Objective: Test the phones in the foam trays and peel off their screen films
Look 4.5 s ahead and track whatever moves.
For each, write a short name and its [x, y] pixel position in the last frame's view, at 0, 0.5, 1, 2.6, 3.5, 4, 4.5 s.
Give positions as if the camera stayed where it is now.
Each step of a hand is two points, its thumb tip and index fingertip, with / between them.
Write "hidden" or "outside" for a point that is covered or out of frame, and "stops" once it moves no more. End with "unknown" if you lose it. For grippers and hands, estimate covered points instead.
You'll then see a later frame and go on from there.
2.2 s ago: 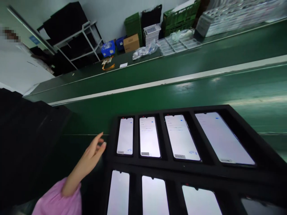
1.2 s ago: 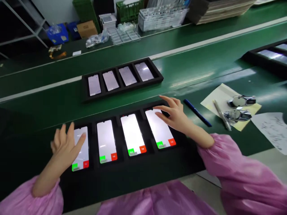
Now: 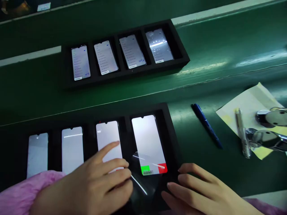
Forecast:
clear screen film with label: [143, 170] [150, 153] [143, 125] [147, 140] stops
clear screen film with label: [109, 143] [109, 143] [109, 143] [97, 160] [110, 134] [109, 149] [106, 149]
clear screen film with label: [73, 149] [73, 149] [73, 149] [73, 149] [73, 149] [73, 149] [37, 210]
left hand: [123, 180]/[130, 187] [100, 131]/[102, 127] [99, 129]/[98, 122] [64, 154]/[74, 152] [64, 136]/[69, 130] [60, 183]/[64, 186] outside
right hand: [178, 191]/[162, 188] [158, 150]/[156, 155] [155, 120]/[156, 121] [124, 188]/[124, 187] [118, 134]/[120, 135] [118, 155]/[118, 153] outside/[75, 213]

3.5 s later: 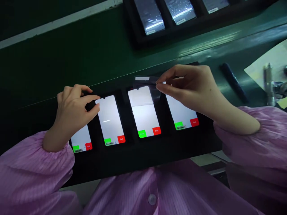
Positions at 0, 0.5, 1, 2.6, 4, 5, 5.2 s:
clear screen film with label: [145, 91] [142, 107] [139, 108] stops
clear screen film with label: [111, 121] [111, 121] [93, 152] [101, 108] [108, 118] stops
clear screen film with label: [82, 139] [82, 139] [82, 139] [82, 139] [67, 148] [81, 132] [72, 100]
left hand: [98, 102]/[99, 100] [108, 133]/[111, 135] [64, 157]/[75, 161] [66, 116]/[67, 116] [42, 150]/[48, 149] [58, 113]/[55, 105] [54, 113]/[57, 108]
right hand: [155, 86]/[158, 87] [155, 108]/[154, 108] [124, 162]/[121, 157] [108, 119]/[105, 103] unknown

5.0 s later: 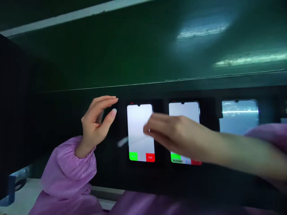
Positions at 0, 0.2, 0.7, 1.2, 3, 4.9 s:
clear screen film with label: [134, 139] [136, 99] [140, 97] [133, 117] [145, 141] [145, 141]
left hand: [115, 111]/[118, 101] [110, 109]/[112, 103] [111, 110]/[115, 104] [135, 122]/[133, 119] [124, 179]/[124, 159] [164, 148]/[159, 131]
right hand: [151, 130]/[148, 134] [151, 96]/[154, 98] [157, 98]/[160, 100] [207, 135]/[197, 128] unknown

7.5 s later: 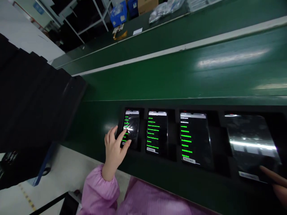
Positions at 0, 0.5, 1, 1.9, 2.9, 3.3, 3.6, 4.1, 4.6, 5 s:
left hand: [127, 141]/[125, 131] [125, 146]/[124, 137] [125, 147]/[126, 138] [125, 147]/[126, 138] [152, 148]/[149, 134] [152, 155]/[151, 143] [155, 157]/[152, 142] [155, 157]/[152, 142] [153, 156]/[153, 142] [152, 156]/[152, 143]

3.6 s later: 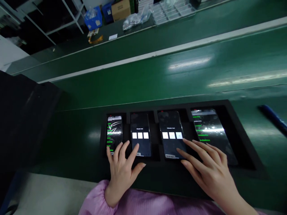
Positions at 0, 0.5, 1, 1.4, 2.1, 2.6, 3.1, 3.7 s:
left hand: [141, 160]/[137, 145] [141, 160]/[137, 145] [139, 159]/[138, 145] [139, 159]/[137, 146] [123, 161]/[116, 146] [124, 164]/[120, 150] [128, 165]/[124, 151] [140, 161]/[135, 146]
right hand: [183, 157]/[179, 149] [183, 156]/[178, 149] [182, 144]/[176, 135] [213, 153]/[203, 144] [241, 170]/[227, 155] [242, 175]/[222, 161] [186, 168]/[178, 155] [192, 175]/[181, 161]

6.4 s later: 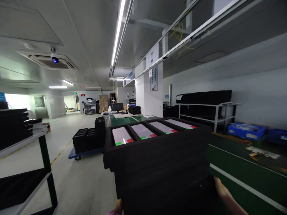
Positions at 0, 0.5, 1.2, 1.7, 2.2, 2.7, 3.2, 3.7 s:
stack of black foam trays: [159, 167] [185, 197] hidden hidden hidden hidden hidden hidden

